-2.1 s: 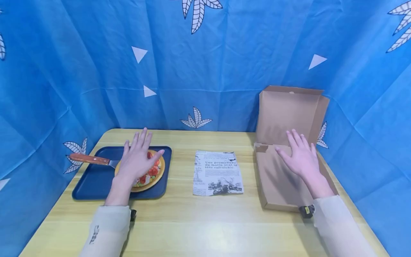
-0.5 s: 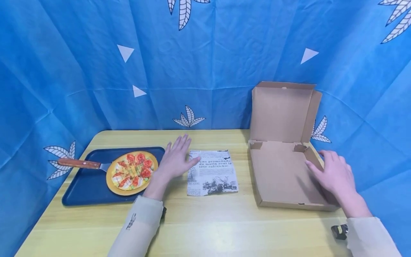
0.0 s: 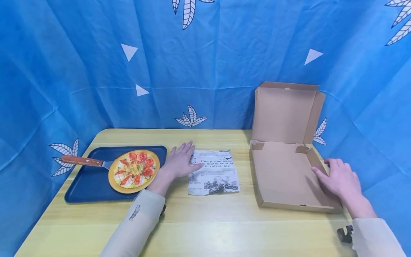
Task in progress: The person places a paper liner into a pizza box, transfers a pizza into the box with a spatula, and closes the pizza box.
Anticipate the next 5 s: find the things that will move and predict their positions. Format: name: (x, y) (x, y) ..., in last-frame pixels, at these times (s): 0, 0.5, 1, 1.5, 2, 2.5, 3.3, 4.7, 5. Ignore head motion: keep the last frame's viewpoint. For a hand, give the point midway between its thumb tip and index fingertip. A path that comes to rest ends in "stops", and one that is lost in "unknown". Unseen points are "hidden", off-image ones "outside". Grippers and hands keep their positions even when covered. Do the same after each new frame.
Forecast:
newspaper-print paper liner: (213, 172) (213, 172) (213, 172) (213, 172) (212, 172) (209, 172) (216, 165) (257, 156) (264, 159)
left hand: (196, 155) (196, 156) (195, 155) (195, 157) (195, 155) (195, 156) (200, 151) (236, 143) (243, 147)
right hand: (318, 165) (319, 169) (320, 172) stops

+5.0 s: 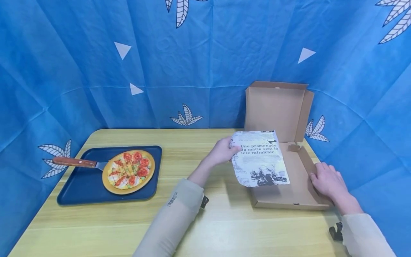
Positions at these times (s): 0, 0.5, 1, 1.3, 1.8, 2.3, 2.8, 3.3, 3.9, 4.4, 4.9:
newspaper-print paper liner: (259, 158) (264, 163) (274, 167) (275, 170) (278, 173) (277, 176) stops
left hand: (238, 146) (246, 148) (257, 148) (261, 151) (260, 157) (257, 159) (257, 161) (257, 165) (261, 160) (259, 154) (252, 150)

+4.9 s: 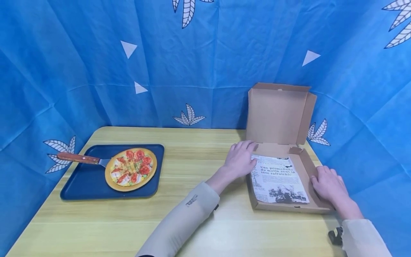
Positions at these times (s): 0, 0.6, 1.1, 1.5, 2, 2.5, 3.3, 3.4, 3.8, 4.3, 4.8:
left hand: (254, 151) (238, 144) (221, 140) (205, 137) (188, 137) (172, 138) (144, 144) (141, 144) (126, 146) (111, 152) (97, 159)

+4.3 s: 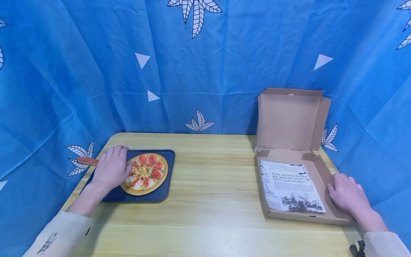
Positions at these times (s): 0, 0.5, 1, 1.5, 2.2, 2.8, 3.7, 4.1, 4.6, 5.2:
wooden-handled metal spatula: (92, 162) (92, 162) (92, 162) (113, 162) (107, 160) (91, 162) (72, 166) (69, 164) stops
left hand: (125, 157) (112, 162) (102, 166) (100, 167) (102, 168) (102, 168) (103, 167) stops
right hand: (331, 183) (330, 183) (330, 185) (330, 184) (331, 182) (321, 162) (254, 142) (230, 144) (208, 152) (185, 164)

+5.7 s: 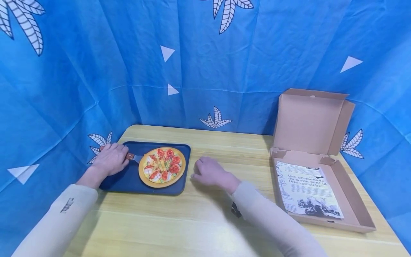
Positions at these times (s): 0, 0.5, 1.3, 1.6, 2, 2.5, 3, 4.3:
small tomato pizza: (162, 167) (162, 167) (162, 167) (162, 167) (165, 167) (166, 165) (167, 163) (172, 158)
right hand: (191, 175) (184, 180) (181, 177) (181, 177) (181, 178) (181, 178) (182, 181) (191, 182)

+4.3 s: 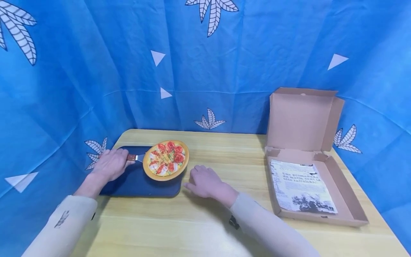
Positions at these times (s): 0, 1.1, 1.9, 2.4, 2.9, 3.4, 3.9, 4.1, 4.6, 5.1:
small tomato pizza: (166, 160) (182, 160) (199, 162) (212, 165) (222, 165) (233, 169) (245, 173) (249, 174) (260, 175) (266, 178)
wooden-handled metal spatula: (130, 157) (144, 156) (160, 155) (172, 155) (181, 156) (192, 157) (203, 160) (207, 161) (217, 161) (223, 162)
left hand: (125, 161) (138, 159) (155, 159) (167, 159) (176, 158) (187, 160) (198, 163) (202, 163) (211, 163) (217, 163)
right hand: (185, 183) (222, 171) (256, 182) (273, 190) (285, 199) (303, 195) (324, 189) (330, 186) (343, 182) (347, 184)

